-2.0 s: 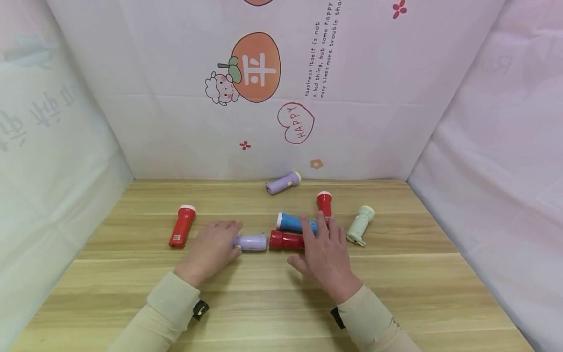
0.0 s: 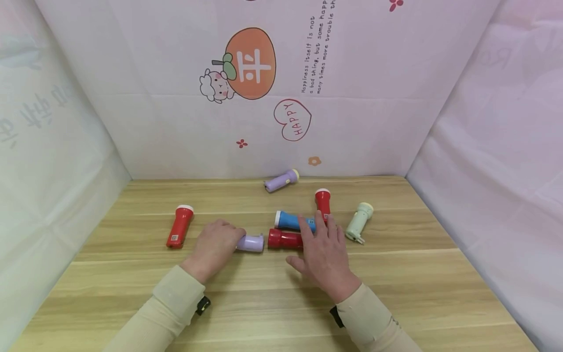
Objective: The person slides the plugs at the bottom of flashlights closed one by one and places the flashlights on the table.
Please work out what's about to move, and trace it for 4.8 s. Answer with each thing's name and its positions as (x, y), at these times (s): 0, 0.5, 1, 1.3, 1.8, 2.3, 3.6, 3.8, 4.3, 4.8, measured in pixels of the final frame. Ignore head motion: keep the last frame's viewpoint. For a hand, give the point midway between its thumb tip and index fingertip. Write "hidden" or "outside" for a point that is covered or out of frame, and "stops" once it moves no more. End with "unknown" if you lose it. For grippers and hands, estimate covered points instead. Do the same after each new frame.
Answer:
purple flashlight with yellow rim: (240, 242) (240, 243) (239, 243) (238, 242) (236, 241) (233, 240) (229, 240) stops

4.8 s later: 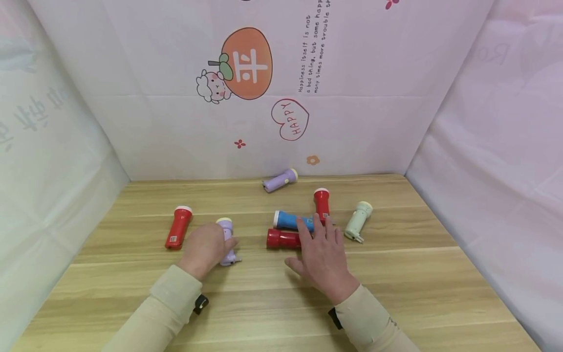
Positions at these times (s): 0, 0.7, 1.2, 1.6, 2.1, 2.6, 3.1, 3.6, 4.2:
purple flashlight with yellow rim: (226, 241) (227, 241) (230, 238) (234, 232) (238, 225) (243, 221) (245, 220) (250, 222) (256, 226)
left hand: (233, 247) (234, 246) (235, 242) (240, 235) (245, 226) (249, 219) (253, 216) (257, 218) (264, 223)

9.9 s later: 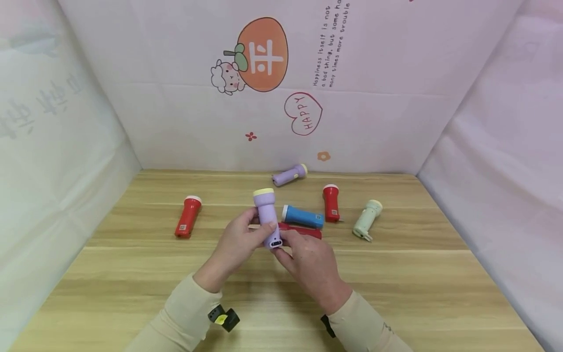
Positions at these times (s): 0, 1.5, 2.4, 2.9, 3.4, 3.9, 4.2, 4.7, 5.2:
purple flashlight with yellow rim: (268, 218) (240, 221) (223, 216) (218, 219) (215, 220) (214, 220) (213, 220) (209, 218) (207, 217)
left hand: (279, 218) (248, 224) (229, 222) (225, 225) (221, 226) (220, 224) (219, 223) (216, 222) (214, 220)
right hand: (280, 243) (301, 231) (306, 236) stops

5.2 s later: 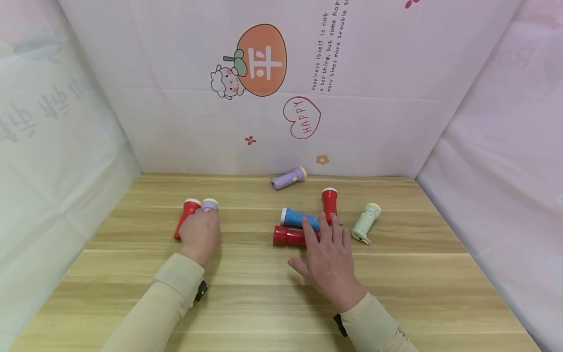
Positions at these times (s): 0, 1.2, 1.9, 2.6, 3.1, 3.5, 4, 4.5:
left hand: (213, 223) (212, 223) (228, 223) (272, 228) (296, 235) (302, 238) (304, 238) (309, 238)

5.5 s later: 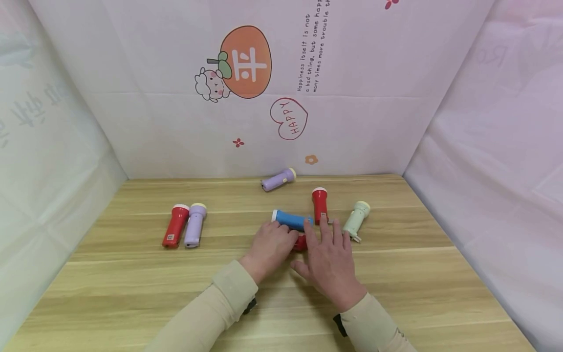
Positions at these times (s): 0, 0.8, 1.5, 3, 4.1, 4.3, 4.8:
dark red flashlight: (286, 241) (277, 244) (271, 245) (259, 243) (251, 242) stops
left hand: (298, 241) (290, 242) (283, 243) (271, 246) (263, 247) stops

